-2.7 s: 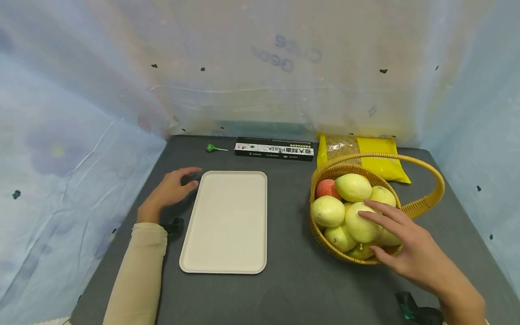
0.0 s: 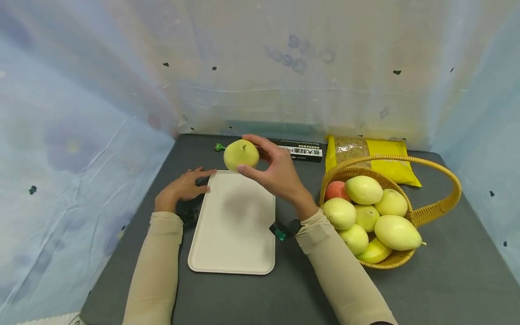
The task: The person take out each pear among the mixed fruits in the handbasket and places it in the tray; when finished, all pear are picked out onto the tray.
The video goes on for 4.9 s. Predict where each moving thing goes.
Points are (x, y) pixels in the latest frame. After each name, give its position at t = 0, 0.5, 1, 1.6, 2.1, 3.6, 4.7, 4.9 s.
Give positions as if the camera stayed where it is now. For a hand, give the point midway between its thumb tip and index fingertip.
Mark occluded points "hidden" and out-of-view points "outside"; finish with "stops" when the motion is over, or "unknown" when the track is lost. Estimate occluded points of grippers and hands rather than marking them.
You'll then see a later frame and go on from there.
pale green pear: (241, 155) (223, 169) (223, 178) stops
pale green pear: (339, 213) (339, 213) (339, 213) (339, 213) (339, 213) (339, 213) (343, 201) (339, 190)
right hand: (236, 154) (215, 166) (216, 173) (222, 180) (249, 215) (336, 220) (342, 206) (338, 196)

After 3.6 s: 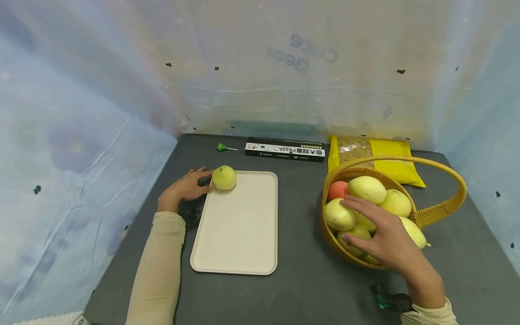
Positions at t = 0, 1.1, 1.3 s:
pale green pear: (340, 214) (345, 201) (342, 191)
right hand: (339, 221) (345, 207) (341, 197)

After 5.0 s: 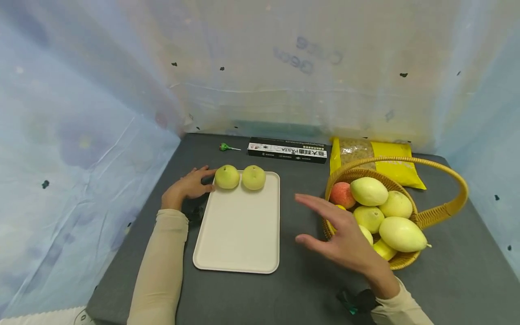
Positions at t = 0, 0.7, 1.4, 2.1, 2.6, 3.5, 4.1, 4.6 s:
pale green pear: (402, 235) (402, 235) (402, 233) (404, 232) (370, 209) (268, 190) (238, 195) (225, 202)
right hand: (293, 220) (391, 228) (393, 233) (397, 232) (366, 213) (262, 192) (231, 196) (218, 202)

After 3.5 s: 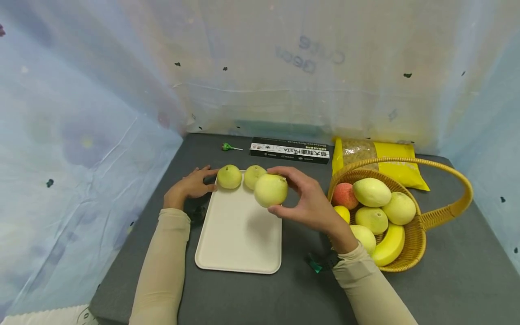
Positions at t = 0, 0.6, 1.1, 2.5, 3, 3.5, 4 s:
pale green pear: (271, 190) (240, 195) (227, 202) stops
right hand: (265, 192) (234, 196) (220, 202) (302, 221) (377, 211) (375, 192) (364, 189)

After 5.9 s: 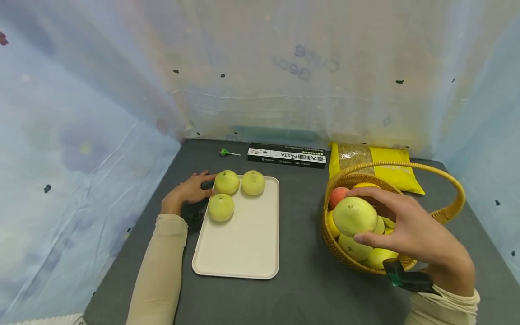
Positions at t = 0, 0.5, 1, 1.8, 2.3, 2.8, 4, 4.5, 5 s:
pale green pear: (355, 217) (304, 194) (257, 200) (249, 208) stops
right hand: (347, 217) (297, 195) (251, 200) (243, 209) (248, 206) (289, 223) (380, 217) (384, 208) (382, 207)

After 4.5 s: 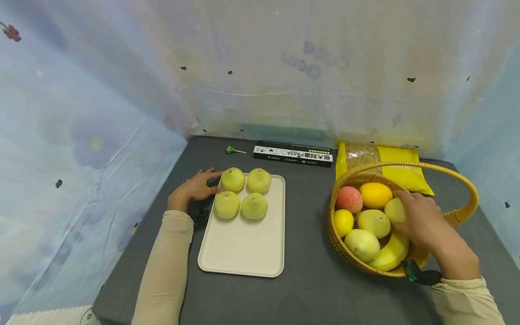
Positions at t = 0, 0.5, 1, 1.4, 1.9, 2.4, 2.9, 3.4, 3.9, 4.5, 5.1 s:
pale green pear: (398, 212) (400, 211) (370, 212) (311, 214) (252, 222) (226, 231) (222, 233) stops
right hand: (392, 209) (390, 208) (363, 210) (303, 215) (243, 224) (217, 234) (213, 234) (223, 234) (289, 236) (363, 235) (353, 246)

